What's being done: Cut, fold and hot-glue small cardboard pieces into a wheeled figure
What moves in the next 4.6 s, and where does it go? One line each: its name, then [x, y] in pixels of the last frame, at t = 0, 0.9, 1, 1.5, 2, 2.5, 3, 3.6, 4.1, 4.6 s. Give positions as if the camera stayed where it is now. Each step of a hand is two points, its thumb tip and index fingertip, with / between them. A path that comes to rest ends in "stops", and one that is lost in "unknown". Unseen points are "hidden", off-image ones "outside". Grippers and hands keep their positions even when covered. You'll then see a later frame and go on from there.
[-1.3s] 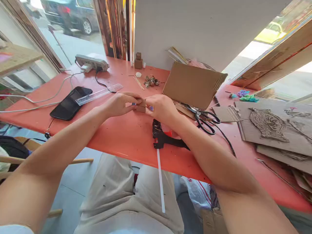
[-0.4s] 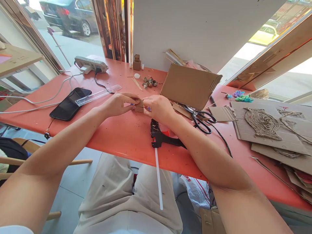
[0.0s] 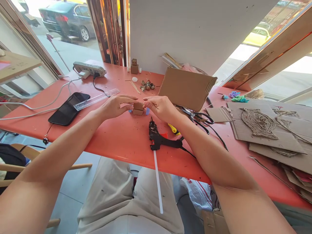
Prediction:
small cardboard figure with blue wheels: [139, 109] [138, 101] [138, 101] [139, 103] [137, 106] stops
left hand: [134, 108]/[138, 103] [136, 105]/[136, 95] [136, 105]/[136, 96] [139, 110]/[139, 94] [135, 112]/[137, 98] [133, 109]/[135, 99] [132, 108]/[133, 96] [131, 112]/[133, 104] [132, 108]/[135, 99] [129, 112]/[132, 98]

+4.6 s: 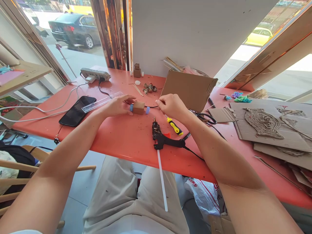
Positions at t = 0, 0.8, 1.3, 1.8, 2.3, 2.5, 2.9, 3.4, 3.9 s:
left hand: [133, 114]/[135, 100] [131, 110]/[133, 103] [137, 111]/[138, 102] [138, 107]/[138, 99] [135, 112]/[137, 102] [135, 111]/[137, 102] [136, 113]/[137, 102] [126, 95]/[123, 96] [127, 95]/[121, 97]
right hand: [155, 102]/[159, 111] [152, 108]/[147, 111] [152, 106]/[150, 109] [156, 101]/[148, 104] [149, 109]/[145, 108] [146, 112]/[141, 107] [148, 110]/[144, 107] [170, 90]/[161, 92] [167, 126]/[168, 123]

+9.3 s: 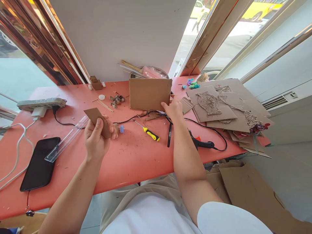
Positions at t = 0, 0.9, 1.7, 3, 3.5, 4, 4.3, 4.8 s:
rectangular cardboard strip: [97, 122] [95, 121] [95, 121] [89, 123] [90, 122] [102, 122] [115, 124] [127, 128]
large folded cardboard sheet: [150, 94] [193, 86] [177, 91] stops
long tapered cardboard scrap: hidden [145, 102] [153, 79] [143, 90] stops
yellow and black screwdriver: [151, 134] [151, 134] [151, 134] [151, 134] [151, 134] [151, 134] [148, 130] [152, 125]
left hand: [102, 118]/[105, 120] [97, 119]/[102, 119] [99, 118]/[102, 118] [91, 114]/[103, 118] [91, 114]/[104, 118] [111, 118]/[110, 120] [123, 121]/[118, 124] [130, 124]/[134, 129]
right hand: [162, 103]/[166, 96] [182, 91]/[184, 96] [158, 98]/[156, 96] unknown

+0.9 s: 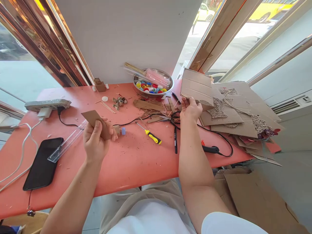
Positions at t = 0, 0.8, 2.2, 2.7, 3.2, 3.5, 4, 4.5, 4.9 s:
rectangular cardboard strip: [97, 124] [98, 123] [98, 124] [101, 123] [108, 123] [118, 126] [130, 130] [139, 129] [136, 126]
large folded cardboard sheet: [197, 88] [181, 93] stops
long tapered cardboard scrap: [148, 105] [156, 82] [146, 92] stops
yellow and black screwdriver: [152, 136] [152, 136] [152, 136] [152, 136] [152, 136] [150, 132] [155, 127] [150, 118] [154, 128]
left hand: [100, 121]/[105, 121] [102, 120]/[105, 120] [93, 116]/[105, 120] [93, 116]/[106, 120] [114, 120]/[112, 122] [125, 124]/[120, 127] [132, 126]/[136, 132] [142, 134]/[137, 134] [136, 130]/[133, 132]
right hand: [186, 93]/[188, 98] [161, 100]/[159, 98] unknown

